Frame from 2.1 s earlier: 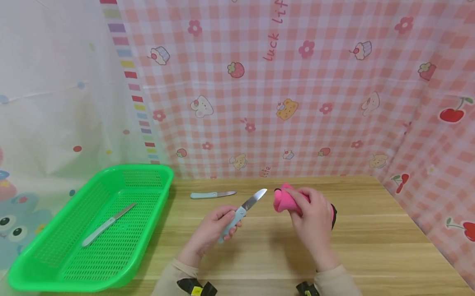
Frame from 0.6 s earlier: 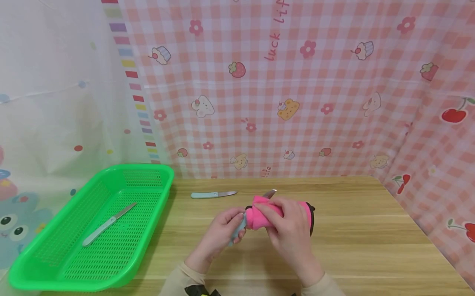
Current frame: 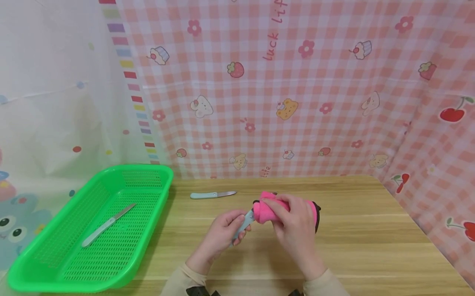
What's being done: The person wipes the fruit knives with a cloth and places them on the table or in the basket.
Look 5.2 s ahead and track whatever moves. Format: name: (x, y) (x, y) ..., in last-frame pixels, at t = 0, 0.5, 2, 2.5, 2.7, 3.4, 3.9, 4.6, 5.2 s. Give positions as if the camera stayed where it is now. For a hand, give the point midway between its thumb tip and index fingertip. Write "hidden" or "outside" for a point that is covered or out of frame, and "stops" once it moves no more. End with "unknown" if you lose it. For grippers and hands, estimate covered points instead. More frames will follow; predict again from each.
fruit knife with light blue handle: (251, 215) (253, 215) (242, 210) (242, 210) (244, 211) (248, 215) (252, 215) (249, 213) (243, 207)
pink cloth with black trim: (284, 210) (293, 205) (305, 201) (294, 205) (285, 209) (282, 213) (294, 206) (303, 203) (303, 203)
left hand: (248, 214) (248, 215) (239, 208) (240, 209) (241, 210) (247, 215) (248, 215) (245, 212) (241, 206)
right hand: (266, 204) (277, 198) (288, 193) (276, 199) (267, 204) (264, 205) (275, 199) (286, 195) (288, 195)

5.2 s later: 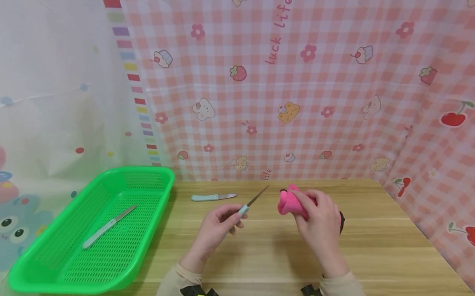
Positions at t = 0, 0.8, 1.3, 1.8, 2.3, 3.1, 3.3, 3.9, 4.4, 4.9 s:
fruit knife with light blue handle: (245, 209) (244, 204) (250, 208) (252, 211) (252, 211) (250, 208) (249, 209) (253, 212) stops
pink cloth with black trim: (305, 206) (301, 206) (287, 212) (288, 212) (302, 209) (304, 207) (298, 208) (288, 214) (293, 214) (308, 210)
right hand: (289, 197) (285, 200) (267, 205) (268, 206) (282, 202) (284, 201) (278, 203) (265, 212) (271, 208) (287, 202)

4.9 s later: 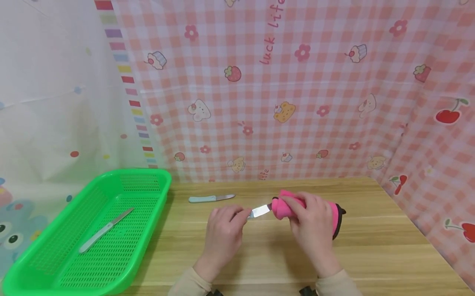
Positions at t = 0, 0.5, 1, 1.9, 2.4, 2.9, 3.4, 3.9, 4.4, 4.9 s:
fruit knife with light blue handle: (251, 215) (247, 211) (247, 213) (253, 216) (252, 215) (246, 215) (231, 204) (182, 175) (138, 177) (131, 190)
pink cloth with black trim: (304, 210) (312, 208) (295, 211) (290, 215) (299, 212) (308, 210) (309, 214) (314, 216) (316, 216) (324, 220)
left hand: (246, 210) (243, 209) (244, 208) (249, 211) (247, 212) (241, 211) (227, 202) (181, 177) (146, 175) (134, 190)
right hand: (284, 202) (290, 199) (275, 204) (269, 205) (277, 203) (286, 202) (289, 206) (295, 207) (296, 207) (304, 211)

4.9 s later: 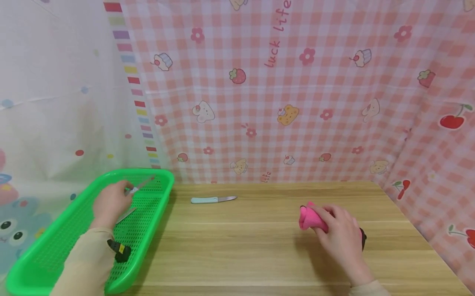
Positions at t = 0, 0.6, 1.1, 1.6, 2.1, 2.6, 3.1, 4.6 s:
fruit knife with light blue handle: (134, 190) (139, 208) (140, 217) (136, 224) stops
pink cloth with black trim: (327, 223) (327, 223) (326, 223) (326, 223) (326, 223) (321, 223) (302, 223) (286, 228)
left hand: (137, 190) (139, 205) (142, 214) (145, 207) (149, 185) (181, 179) (214, 188) (216, 202)
right hand: (306, 214) (306, 214) (306, 214) (307, 214) (307, 214) (303, 214) (286, 216) (271, 221)

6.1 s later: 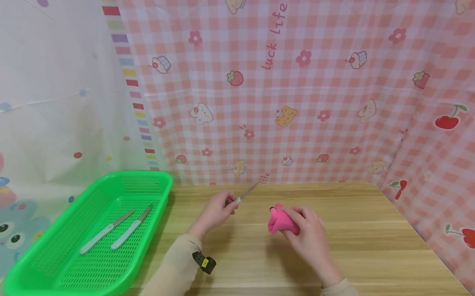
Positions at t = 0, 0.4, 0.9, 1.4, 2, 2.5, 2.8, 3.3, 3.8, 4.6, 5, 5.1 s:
fruit knife with light blue handle: (238, 201) (242, 203) (249, 216) (255, 228) (258, 224) (255, 224) (252, 222) (250, 222) (249, 224) (252, 223) (248, 222) (248, 220)
pink cloth with black trim: (292, 223) (295, 220) (290, 218) (288, 220) (297, 214) (307, 211) (303, 211) (286, 217) (284, 216) (299, 209) (305, 211) (305, 212)
left hand: (237, 200) (243, 201) (250, 212) (255, 220) (256, 222) (253, 221) (250, 218) (248, 218) (250, 219) (249, 220) (247, 218) (246, 217)
right hand: (277, 216) (281, 213) (275, 211) (269, 213) (279, 205) (289, 201) (287, 202) (265, 215) (263, 216) (278, 205) (283, 205) (283, 206)

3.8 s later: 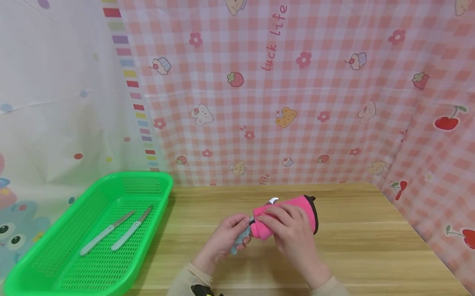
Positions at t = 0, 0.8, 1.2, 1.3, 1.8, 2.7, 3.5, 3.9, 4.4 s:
fruit knife with light blue handle: (249, 225) (252, 224) (249, 222) (248, 221) (249, 219) (250, 222) (251, 223) (249, 223) (247, 215)
pink cloth with black trim: (284, 216) (299, 209) (305, 212) (305, 213) (294, 215) (289, 214) (305, 210) (310, 211) (310, 211)
right hand: (263, 217) (278, 206) (283, 206) (284, 207) (272, 214) (266, 214) (284, 205) (289, 205) (289, 205)

